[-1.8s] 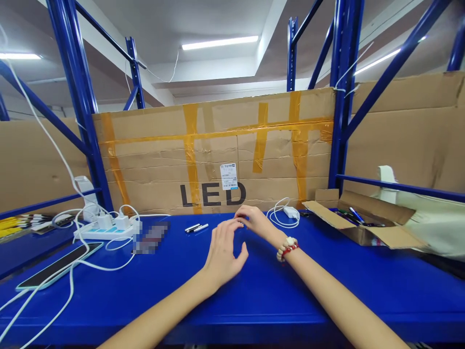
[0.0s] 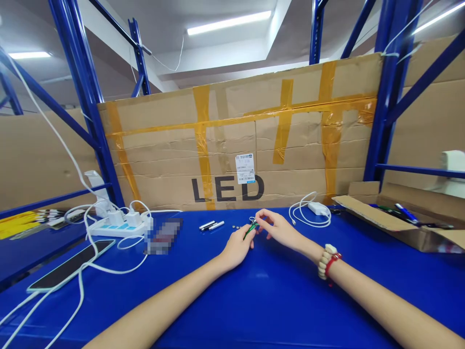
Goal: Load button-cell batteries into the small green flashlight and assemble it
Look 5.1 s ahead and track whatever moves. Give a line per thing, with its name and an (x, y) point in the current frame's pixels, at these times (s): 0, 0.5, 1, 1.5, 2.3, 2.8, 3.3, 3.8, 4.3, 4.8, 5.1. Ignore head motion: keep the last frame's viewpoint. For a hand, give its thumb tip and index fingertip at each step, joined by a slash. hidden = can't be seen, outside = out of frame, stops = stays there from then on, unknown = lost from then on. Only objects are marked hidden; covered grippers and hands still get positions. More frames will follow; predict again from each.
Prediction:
silver flashlight end cap: (256, 225) (256, 226) (261, 231) (260, 234) (258, 231) hidden hidden hidden (257, 233) stops
left hand: (254, 229)/(259, 238) (257, 229)/(262, 231) (259, 234)/(266, 237) (257, 236)/(261, 241) (257, 234)/(265, 230) (256, 230)/(262, 232) (254, 229)/(259, 232) (255, 228)/(261, 229) (255, 233)/(259, 237) (258, 236)/(259, 240) (258, 236)/(264, 236)
right hand: (254, 219)/(256, 223) (258, 222)/(258, 227) (262, 231)/(263, 235) (258, 235)/(264, 238) (258, 234)/(264, 237) (255, 231)/(259, 236) (255, 228)/(259, 229) (260, 226)/(257, 228) (259, 232)/(262, 236) (256, 237)/(264, 241) (258, 235)/(265, 240)

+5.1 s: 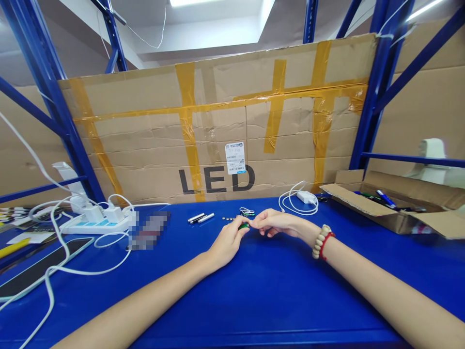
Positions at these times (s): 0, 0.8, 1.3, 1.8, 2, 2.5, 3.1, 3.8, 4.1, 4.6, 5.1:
small green flashlight body: (244, 226) (243, 223) (240, 219) (245, 224) (244, 225) (242, 227) (243, 227) (242, 225) (235, 221) hidden hidden
silver flashlight end cap: (250, 225) hidden hidden hidden hidden hidden hidden (234, 254) stops
left hand: (247, 226)/(253, 227) (245, 225)/(252, 223) (242, 221)/(249, 218) (246, 226)/(252, 228) (245, 227)/(252, 228) (246, 228)/(252, 228) (246, 229)/(249, 229) (247, 225)/(249, 224) (242, 217)/(246, 221) (224, 211)/(229, 213) (235, 211)/(240, 215)
right hand: (247, 226)/(254, 230) (247, 225)/(259, 227) (244, 218)/(244, 216) (250, 227)/(249, 224) (247, 227)/(251, 227) (245, 225)/(250, 228) (245, 228)/(251, 228) (244, 232)/(247, 234) (249, 236)/(255, 242) (244, 241)/(245, 242) (249, 223)/(241, 218)

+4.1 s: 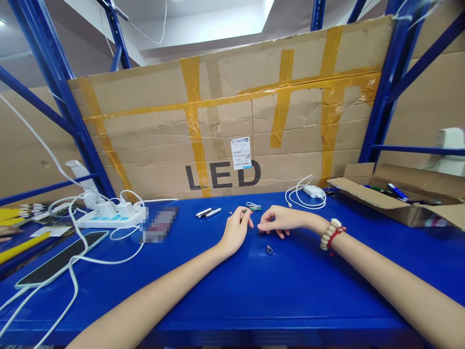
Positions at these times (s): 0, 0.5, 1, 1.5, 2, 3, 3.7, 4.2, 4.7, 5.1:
left hand: (250, 210)/(254, 214) (232, 205)/(237, 207) (243, 205)/(248, 208) (243, 204)/(247, 208) (254, 217)/(255, 214) (251, 208)/(255, 215) (249, 204)/(253, 213) (243, 207)/(247, 211) (247, 209)/(249, 209) (250, 210)/(251, 211)
right hand: (258, 228)/(264, 235) (253, 234)/(253, 235) (257, 217)/(249, 212) (257, 216)/(252, 211) (261, 214)/(260, 210) (256, 215)/(253, 214) (255, 216)/(254, 217) (255, 216)/(254, 218) (258, 212)/(258, 213) (255, 204)/(253, 204)

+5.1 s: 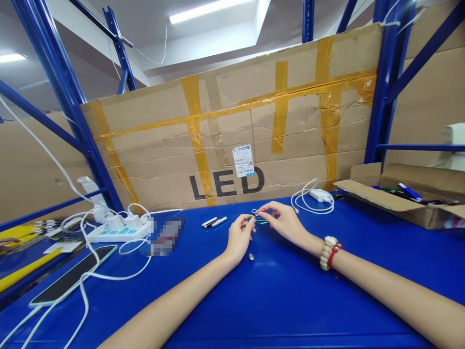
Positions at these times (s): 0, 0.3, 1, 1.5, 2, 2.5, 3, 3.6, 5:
small green flashlight body: (247, 221) (249, 223) (255, 223) (258, 225) (260, 223) (257, 229) (252, 222) hidden (242, 239)
left hand: (255, 219)/(256, 219) (257, 221)/(259, 220) (259, 223)/(266, 219) (262, 223)/(269, 221) (262, 223)/(270, 222) (257, 230)/(267, 232) (253, 225)/(257, 226) (249, 231)/(248, 221) unknown
right hand: (260, 212)/(258, 212) (259, 215)/(258, 216) (260, 220)/(262, 222) (264, 220)/(264, 220) (264, 222)/(265, 223) (260, 229)/(266, 226) (261, 214)/(262, 218) (271, 223)/(268, 219) unknown

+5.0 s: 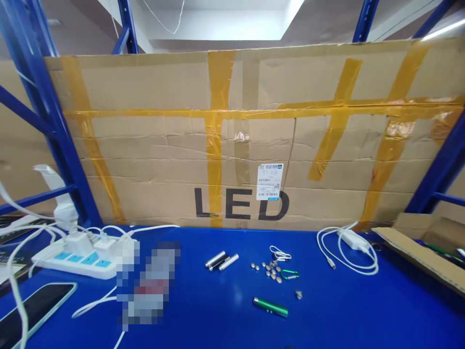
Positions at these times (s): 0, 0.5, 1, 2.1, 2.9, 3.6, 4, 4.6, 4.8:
small green flashlight body: (270, 307) (270, 307) (270, 307) (275, 288) (278, 304) (279, 299) (273, 296) (286, 290) (290, 288)
silver button-cell battery: hidden hidden hidden hidden (296, 291) (293, 310) (288, 313) hidden hidden

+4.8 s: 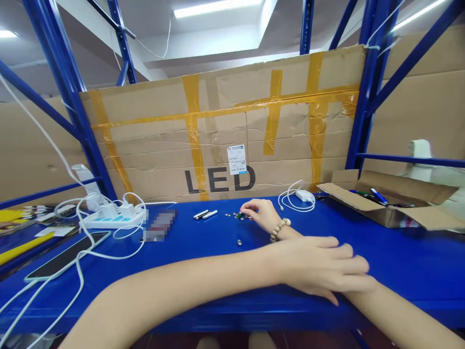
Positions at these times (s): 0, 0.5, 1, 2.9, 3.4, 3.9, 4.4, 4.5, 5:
small green flashlight body: (239, 216) (239, 216) (227, 224) hidden (235, 234) (237, 225) (234, 231) (234, 231) (239, 240)
left hand: (343, 289)/(361, 280) (291, 235)/(304, 237) (231, 221)/(232, 213) (270, 224)/(268, 201) (235, 227)/(233, 240) (230, 222)/(233, 226) (229, 224)/(234, 224) (229, 224)/(234, 225) (231, 231)/(237, 234)
right hand: (241, 210)/(240, 213) (242, 211)/(241, 215) (232, 215)/(230, 217) (250, 209)/(250, 208) (233, 220)/(233, 225) (234, 214)/(235, 218) (235, 217)/(236, 220) (235, 219)/(236, 222) (239, 231)/(239, 233)

